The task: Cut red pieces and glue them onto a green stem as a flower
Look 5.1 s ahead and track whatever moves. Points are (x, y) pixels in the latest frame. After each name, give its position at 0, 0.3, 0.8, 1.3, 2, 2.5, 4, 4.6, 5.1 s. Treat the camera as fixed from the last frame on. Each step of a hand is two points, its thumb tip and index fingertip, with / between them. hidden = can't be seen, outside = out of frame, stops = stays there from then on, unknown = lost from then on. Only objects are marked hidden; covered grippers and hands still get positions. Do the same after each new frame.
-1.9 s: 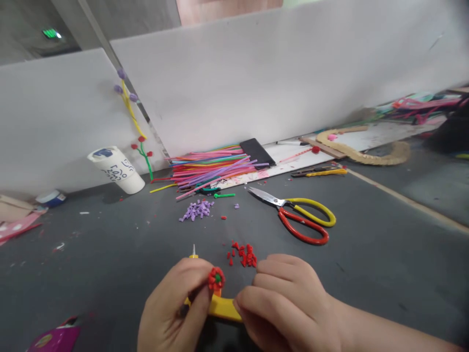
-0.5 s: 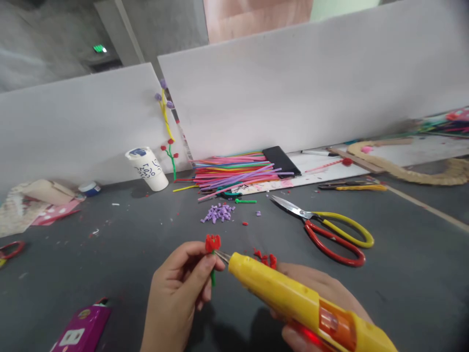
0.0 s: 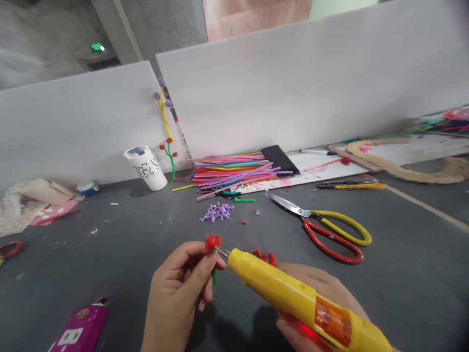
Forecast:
red pipe-cleaner flower with green stem: (213, 245) (212, 245) (213, 245) (212, 244) (203, 237) (224, 247) (247, 266) (250, 271) (253, 272)
yellow hot glue gun: (302, 302) (300, 302) (297, 303) (293, 302) (234, 294) (246, 304) stops
left hand: (214, 254)/(215, 251) (216, 254)/(216, 252) (216, 254)/(216, 252) (216, 254)/(215, 255) (204, 244)/(204, 246) (224, 255)/(226, 261) (250, 274)/(249, 278) (254, 280)/(252, 286) (257, 280)/(254, 289)
right hand: (278, 309)/(274, 316) (271, 308)/(275, 321) (268, 310)/(277, 319) (268, 308)/(287, 328) (256, 315)/(240, 299) (261, 253)/(257, 258) (269, 271)/(267, 281) (264, 270)/(265, 275) (271, 286)/(263, 291)

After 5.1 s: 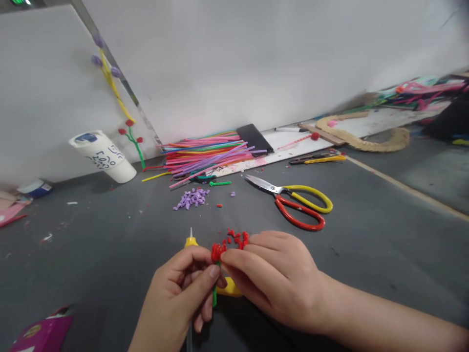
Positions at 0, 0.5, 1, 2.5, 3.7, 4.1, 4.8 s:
red pipe-cleaner flower with green stem: (218, 255) (218, 257) (219, 261) (182, 236) (172, 233) stops
yellow hot glue gun: (228, 287) (228, 287) (228, 287) (198, 284) (259, 272) stops
left hand: (222, 262)/(221, 271) (222, 265)/(219, 274) (221, 269)/(223, 277) (188, 243)/(188, 241) (177, 238)/(180, 244) stops
right hand: (229, 269)/(227, 273) (234, 270)/(232, 281) (234, 280)/(229, 285) (215, 286)/(209, 279) (237, 283)/(226, 294) (239, 280)/(223, 283) (229, 289)/(235, 296)

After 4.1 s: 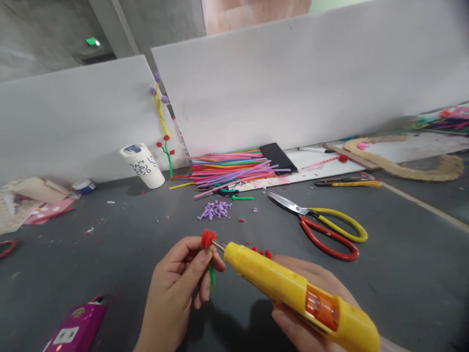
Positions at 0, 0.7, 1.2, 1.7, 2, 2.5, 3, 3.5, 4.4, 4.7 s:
red pipe-cleaner flower with green stem: (209, 242) (208, 241) (208, 241) (189, 232) (193, 233) (216, 245) (230, 252) (242, 262) (248, 270) (246, 268)
yellow hot glue gun: (295, 291) (293, 295) (290, 296) (284, 289) (226, 290) (238, 305) stops
small red pipe-cleaner piece: hidden hidden hidden hidden hidden hidden (255, 252) (259, 266) (258, 267) hidden
left hand: (213, 248)/(215, 251) (213, 248)/(215, 249) (210, 248)/(213, 249) (193, 237)/(194, 240) (196, 241)/(197, 241) (220, 252)/(220, 257) (234, 258)/(235, 267) (248, 267)/(245, 274) (256, 279)/(251, 286) (253, 273)/(249, 283)
right hand: (277, 296)/(260, 296) (268, 302)/(270, 313) (265, 295)/(280, 321) (261, 290)/(280, 310) (247, 311)/(233, 297) (257, 248)/(259, 249) (259, 248)/(250, 251) (268, 265)/(257, 270) (263, 269)/(267, 279) (271, 282)/(267, 291)

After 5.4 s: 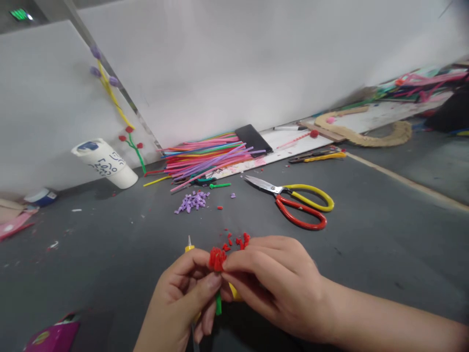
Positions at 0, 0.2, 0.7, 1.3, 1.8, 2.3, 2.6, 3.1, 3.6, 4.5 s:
red pipe-cleaner flower with green stem: (217, 261) (218, 262) (217, 266) (215, 286) (210, 282) (207, 276) (202, 256) (218, 261) (218, 259) (199, 268)
left hand: (225, 269)/(224, 275) (226, 272)/(224, 278) (223, 276)/(223, 281) (217, 285)/(228, 289) (216, 283)/(223, 284) (218, 274)/(219, 278) (214, 262)/(216, 269) (228, 271)/(228, 274) (221, 269)/(224, 264) (197, 268)/(209, 262)
right hand: (229, 273)/(228, 280) (231, 276)/(228, 284) (237, 285)/(230, 291) (236, 303)/(237, 317) (248, 286)/(239, 305) (249, 277)/(240, 298) (238, 264)/(247, 290) (234, 265)/(228, 254) (236, 263)/(227, 270) (230, 261)/(227, 269)

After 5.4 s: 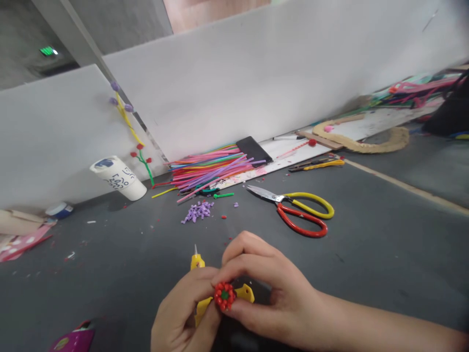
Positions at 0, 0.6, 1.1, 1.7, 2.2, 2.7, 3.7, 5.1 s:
red pipe-cleaner flower with green stem: (224, 296) (223, 298) (219, 285) (210, 277) (223, 295) (222, 296) (224, 297) (215, 286)
left hand: (225, 303)/(229, 291) (221, 309)/(226, 294) (213, 282)/(210, 273) (215, 287)/(212, 255) unknown
right hand: (226, 300)/(216, 293) (229, 305)/(218, 297) (226, 290)/(219, 287) (215, 274)/(208, 287) (224, 292)/(220, 302) (223, 292)/(221, 308) (226, 299)/(225, 317) (238, 282)/(225, 290)

